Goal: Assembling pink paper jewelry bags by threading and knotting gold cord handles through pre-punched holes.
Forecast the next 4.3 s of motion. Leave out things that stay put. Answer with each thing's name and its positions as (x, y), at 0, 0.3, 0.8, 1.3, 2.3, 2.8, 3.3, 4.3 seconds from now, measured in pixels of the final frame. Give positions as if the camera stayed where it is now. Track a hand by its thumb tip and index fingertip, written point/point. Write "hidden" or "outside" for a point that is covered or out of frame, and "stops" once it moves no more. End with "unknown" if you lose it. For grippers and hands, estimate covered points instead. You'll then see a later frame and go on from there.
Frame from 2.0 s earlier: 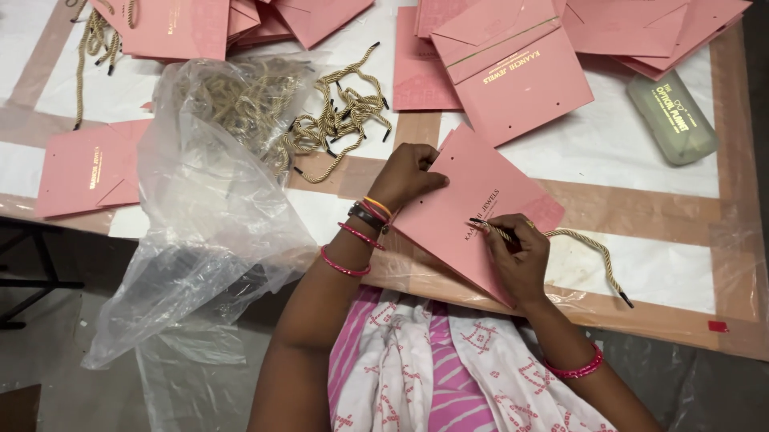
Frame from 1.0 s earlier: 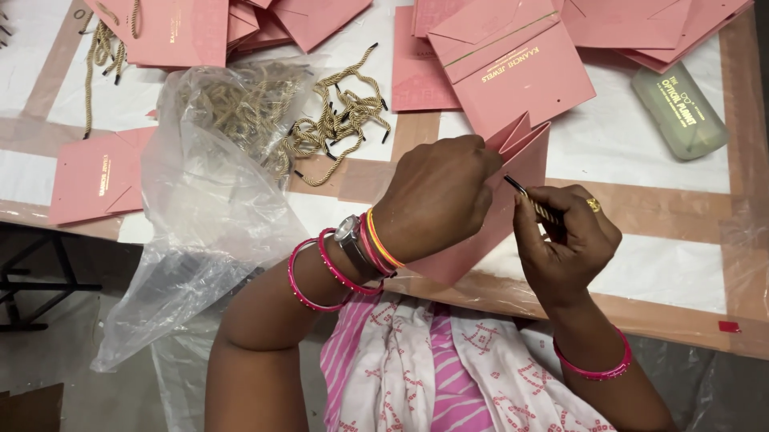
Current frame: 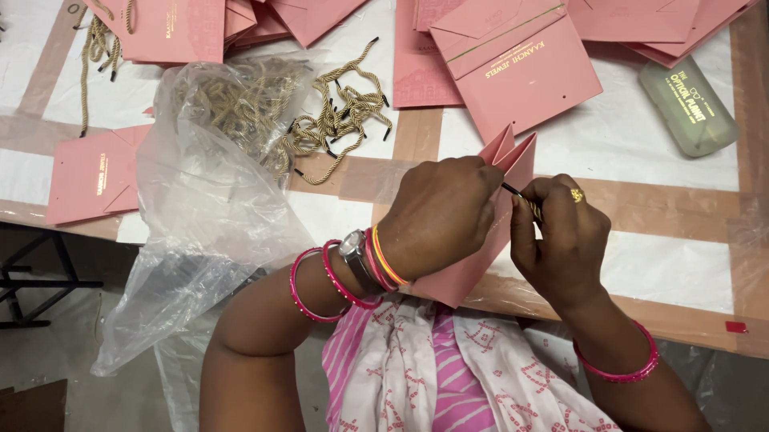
pink paper jewelry bag: (487, 228) (488, 232) (490, 233) (487, 234) (482, 243) (472, 238) (476, 247) (501, 245)
gold cord handle: (536, 210) (521, 196) hidden hidden (517, 246) (522, 235) (546, 234) (520, 197)
left hand: (486, 198)/(486, 194) (493, 205)/(488, 196) (487, 205)/(486, 196) (492, 214)/(483, 201) (480, 207)/(481, 193) (485, 177)/(495, 171) (515, 196)/(523, 193) (490, 329)/(481, 266)
right hand: (519, 193)/(532, 198) (518, 198)/(530, 193) (514, 202)/(518, 191) (514, 203)/(511, 189) (496, 183)/(495, 201) (493, 189)/(505, 161) (532, 240)/(526, 203) (533, 228)/(539, 203)

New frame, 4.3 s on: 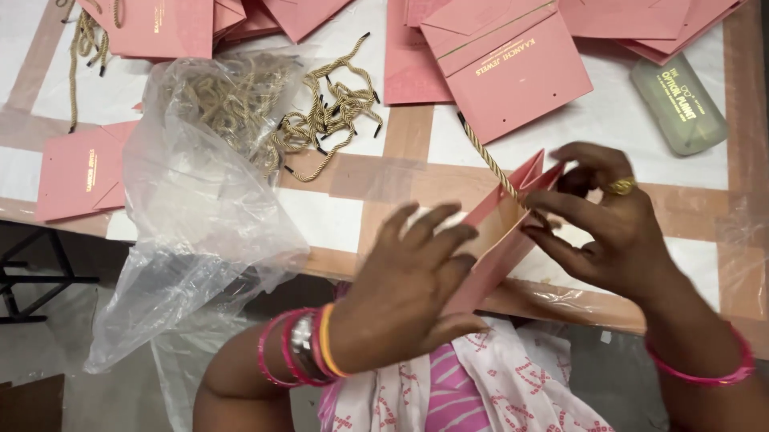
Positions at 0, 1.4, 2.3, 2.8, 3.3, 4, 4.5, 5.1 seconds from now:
pink paper jewelry bag: (495, 240) (461, 199) (480, 211) (493, 209) (503, 208) (508, 204) (497, 200) (490, 205)
gold cord handle: (514, 192) (489, 153) (505, 170) (522, 175) (532, 182) (529, 174) (520, 170) (511, 170)
left hand: (484, 324)/(475, 261) (427, 228)/(422, 198) (463, 297)/(466, 225) (469, 297)/(480, 241) (481, 321)/(494, 252) (491, 319)/(500, 245) (489, 320)/(501, 240) (473, 286)/(493, 242)
right hand: (527, 222)/(533, 197) (506, 243)/(510, 233) (503, 250)/(501, 243) (505, 261)/(515, 259) (519, 273)/(534, 281) (512, 257)/(517, 252) (524, 257)/(517, 249) (512, 255)/(515, 245)

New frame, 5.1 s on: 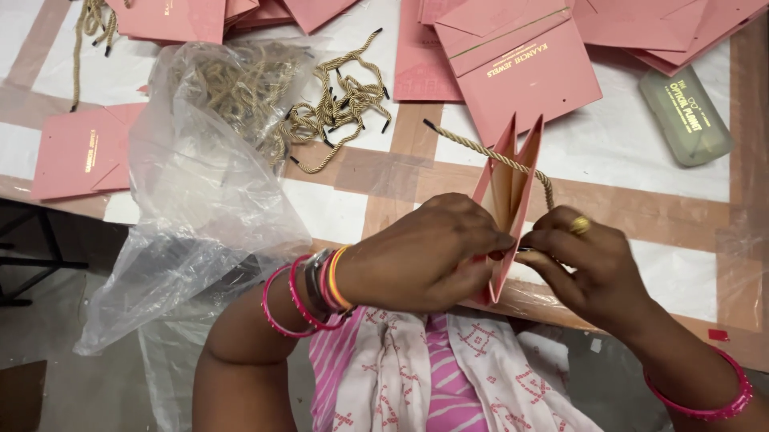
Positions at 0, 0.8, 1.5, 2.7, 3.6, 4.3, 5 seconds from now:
pink paper jewelry bag: (507, 204) (510, 204) (579, 219) (546, 253) (523, 271) (503, 261) (507, 259)
gold cord handle: (529, 170) (534, 174) (573, 197) (573, 300) (521, 306) (525, 272) (523, 289)
left hand: (487, 283)/(509, 241) (481, 244)/(484, 241) (571, 303)/(570, 297) (512, 307)/(516, 303) (446, 227)/(458, 237) (547, 195)/(546, 187) (528, 182)/(524, 177)
right hand: (523, 256)/(527, 245) (516, 257)/(523, 242) (591, 324)/(587, 299) (555, 325)/(583, 303) (538, 344)/(524, 327) (511, 286)/(554, 219) (546, 288)/(551, 252)

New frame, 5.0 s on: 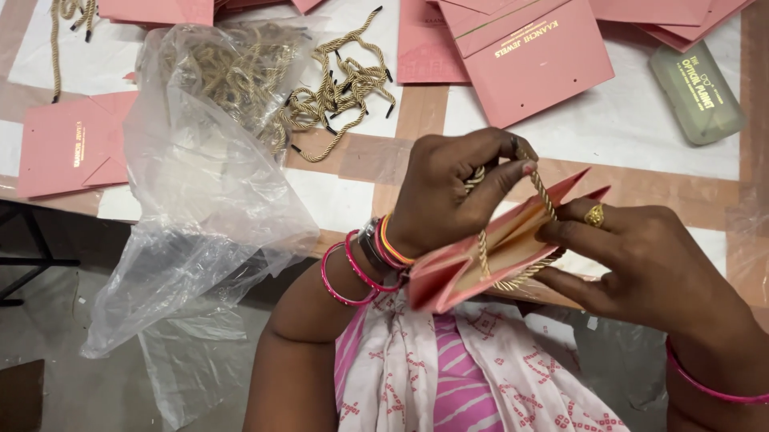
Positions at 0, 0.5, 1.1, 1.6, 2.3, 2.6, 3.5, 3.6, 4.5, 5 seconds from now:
pink paper jewelry bag: (505, 246) (513, 241) (541, 260) (522, 223) (494, 207) (494, 207) (494, 207) (494, 207) (484, 215) (501, 181)
gold cord handle: (523, 276) (550, 251) (584, 275) (527, 116) (500, 109) (500, 109) (500, 109) (500, 109) (501, 96) (544, 143)
gold cord handle: (334, 140) (334, 140) (334, 140) (334, 140) (480, 180) (538, 273) (525, 273) (523, 276) (538, 266) (546, 235)
left hand: (527, 165)/(522, 160) (469, 84)/(477, 53) (474, 243)/(471, 173) (440, 213)/(436, 194) (464, 213)/(476, 196) (490, 297)/(507, 282) (506, 273)/(519, 262) (498, 274)/(509, 269) (482, 176)/(489, 142) (492, 189)/(507, 165)
right hand: (544, 274)/(549, 237) (577, 255)/(584, 222) (579, 213)/(557, 190) (568, 207)/(591, 178) (527, 216)/(494, 196) (598, 238)/(577, 231) (544, 283)/(545, 290) (527, 277)/(530, 268) (527, 191)/(526, 186) (526, 188)/(527, 189)

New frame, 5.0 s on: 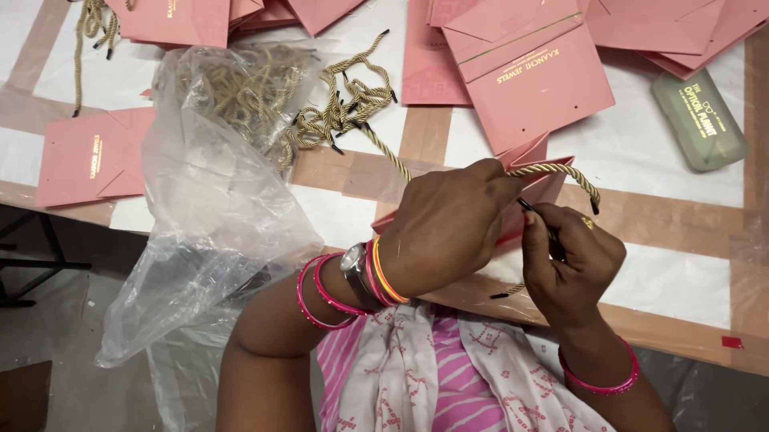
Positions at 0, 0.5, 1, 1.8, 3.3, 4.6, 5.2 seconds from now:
pink paper jewelry bag: (505, 204) (519, 218) (507, 224) (481, 252) (475, 278) (478, 234) (474, 225)
gold cord handle: (547, 168) (562, 167) (553, 160) (540, 158) (552, 196) (524, 153) (449, 138)
gold cord handle: (547, 258) (534, 243) (545, 243) (529, 246) (554, 263) (490, 186) (490, 190)
left hand: (496, 211)/(512, 188) (509, 225)/(522, 202) (514, 225)/(511, 196) (496, 227)/(512, 184) (523, 231)/(526, 215) (461, 291)/(441, 261) (428, 211)/(427, 207)
right hand: (531, 210)/(532, 211) (530, 219)/(535, 222) (526, 209)/(528, 212) (511, 205)/(516, 209) (524, 270)/(512, 236) (515, 218)/(507, 194) (571, 303)/(526, 285)

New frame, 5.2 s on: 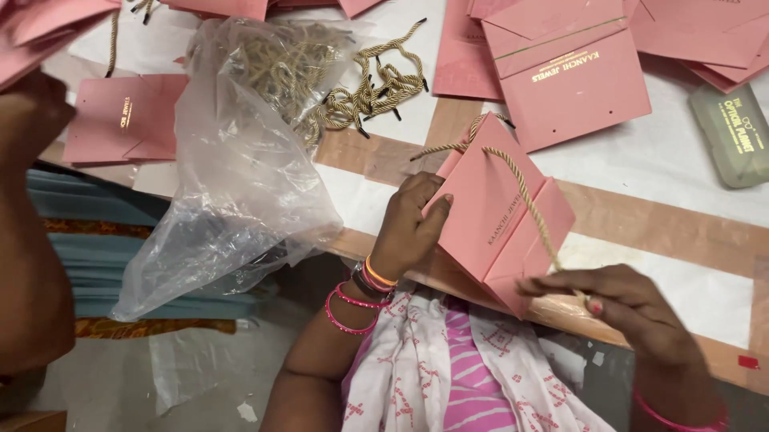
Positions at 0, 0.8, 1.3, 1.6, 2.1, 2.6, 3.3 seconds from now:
pink paper jewelry bag: (495, 216) (522, 217) (530, 219) (530, 219) (536, 223) (529, 208) (522, 214)
gold cord handle: (477, 125) (500, 142) (515, 143) (525, 139) (552, 141) (547, 132) (524, 136)
gold cord handle: (519, 180) (535, 181) (549, 186) (553, 184) (562, 187) (546, 179) (536, 181)
left hand: (448, 199)/(447, 195) (477, 251)/(481, 230) (495, 269)/(493, 243) (498, 267)/(501, 241) (502, 257)/(508, 234) (508, 264)/(510, 231) (501, 278)/(509, 233)
right hand: (590, 302)/(545, 281) (505, 254)/(508, 243) (514, 255)/(517, 244) (523, 264)/(526, 252) (525, 261)/(536, 256) (518, 263)/(526, 259) (512, 256)/(515, 253)

